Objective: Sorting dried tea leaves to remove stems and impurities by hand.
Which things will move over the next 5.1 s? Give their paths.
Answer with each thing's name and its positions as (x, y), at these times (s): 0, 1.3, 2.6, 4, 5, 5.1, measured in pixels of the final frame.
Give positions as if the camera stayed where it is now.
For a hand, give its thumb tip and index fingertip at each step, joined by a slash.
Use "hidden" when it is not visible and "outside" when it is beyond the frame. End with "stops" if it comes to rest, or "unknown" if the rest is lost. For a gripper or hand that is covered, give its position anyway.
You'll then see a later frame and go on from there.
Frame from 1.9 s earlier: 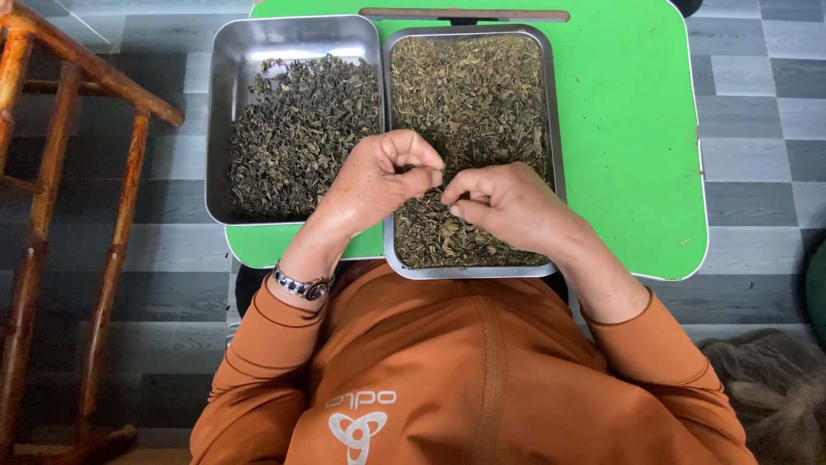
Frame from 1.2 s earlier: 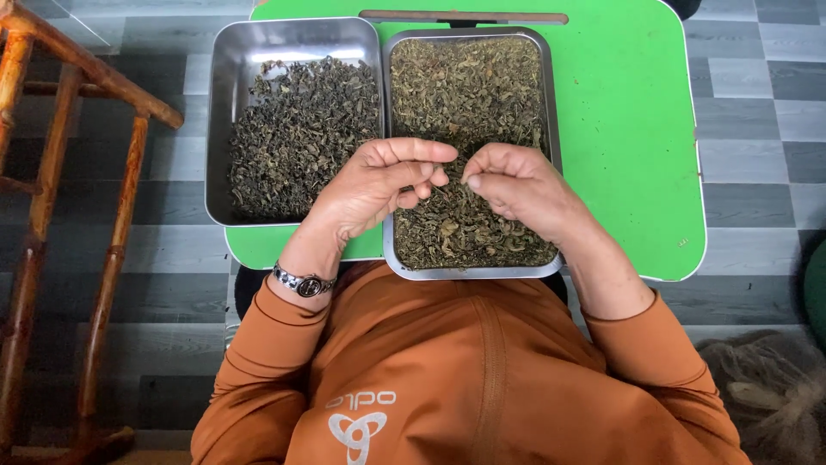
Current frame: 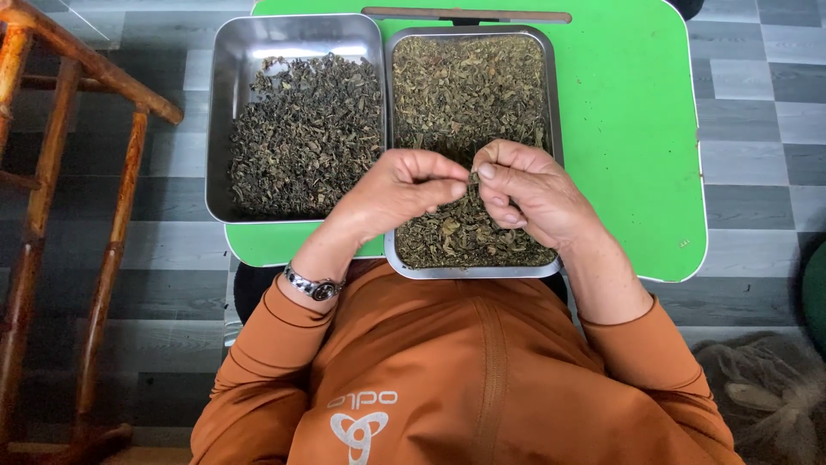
small dark curled tea leaf: (472, 178) (425, 172) hidden hidden hidden hidden
left hand: (456, 187)/(470, 178) (431, 150)/(450, 152) (460, 159)/(472, 156) (189, 92)/(249, 61) (403, 218)/(407, 211) (408, 226)/(415, 208)
right hand: (481, 167)/(475, 171) (512, 172)/(510, 160) (493, 181)/(487, 178) (465, 131)/(458, 143) (471, 194)/(460, 190) (472, 189)/(462, 189)

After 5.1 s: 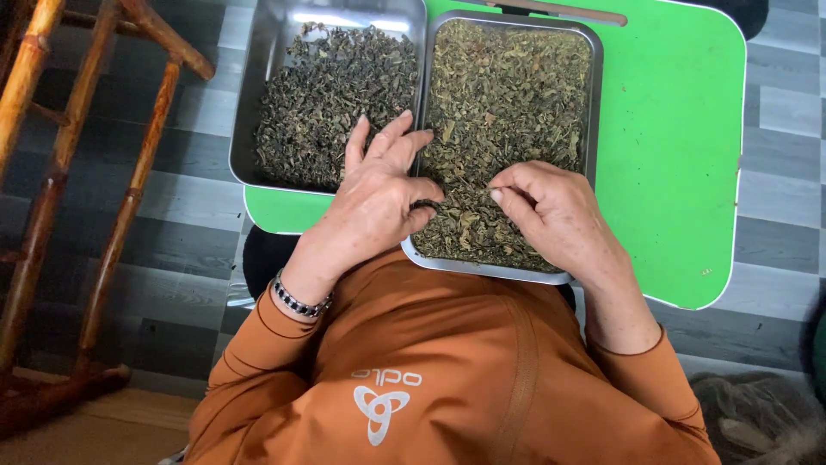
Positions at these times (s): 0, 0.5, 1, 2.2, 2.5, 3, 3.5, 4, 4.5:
left hand: (429, 216)/(438, 199) (438, 203)/(432, 198) (435, 208)/(438, 202) (453, 145)/(475, 129) (441, 132)/(461, 118) (440, 199)/(451, 198) (482, 225)/(488, 221) (474, 214)/(478, 221) (486, 224)/(492, 235)
right hand: (500, 188)/(489, 186) (511, 179)/(502, 192) (512, 191)/(505, 187) (523, 191)/(518, 185) (447, 218)/(441, 194) (493, 198)/(488, 196) (504, 222)/(502, 212) (515, 217)/(511, 218) (528, 205)/(529, 216)

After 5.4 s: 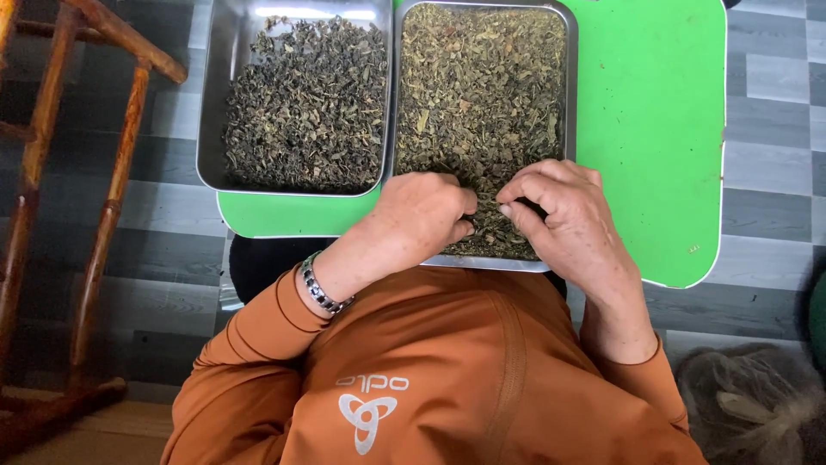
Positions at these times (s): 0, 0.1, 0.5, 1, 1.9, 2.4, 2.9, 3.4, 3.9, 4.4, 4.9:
left hand: (465, 226)/(466, 217) (466, 226)/(469, 220) (460, 199)/(465, 203) (449, 171)/(461, 175) (427, 134)/(449, 157) (409, 121)/(434, 136) (408, 136)/(437, 133) (410, 142)/(438, 139) (416, 172)/(429, 167) (413, 202)/(417, 195) (446, 207)/(450, 213)
right hand: (507, 205)/(502, 203) (506, 205)/(502, 203) (507, 211)/(503, 211) (503, 175)/(501, 186) (450, 203)/(449, 198) (484, 180)/(481, 177) (464, 193)/(455, 188) (469, 189)/(462, 196) (458, 198)/(457, 200) (492, 168)/(487, 165) (514, 143)/(492, 150)

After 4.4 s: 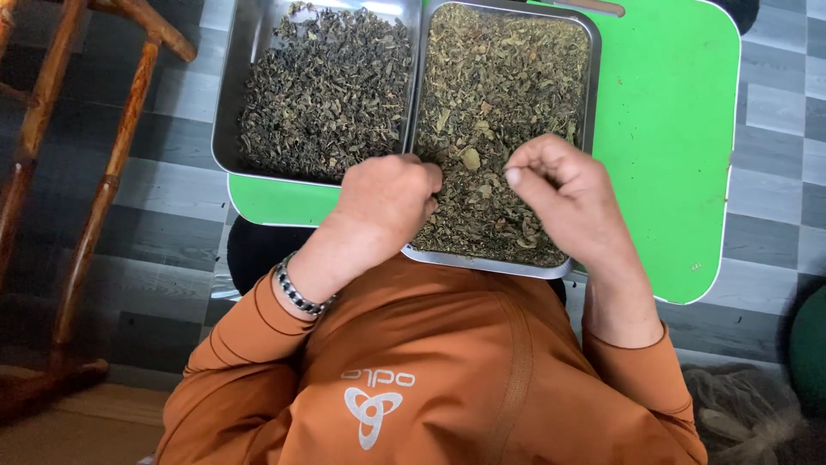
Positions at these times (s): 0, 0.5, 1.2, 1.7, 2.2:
left hand: (428, 201)/(433, 194) (463, 208)/(466, 215) (427, 177)/(435, 171) (427, 171)/(433, 169) (432, 181)/(443, 186)
right hand: (513, 173)/(509, 169) (538, 150)/(516, 155) (497, 186)/(481, 184) (463, 202)/(445, 199) (501, 185)/(487, 181)

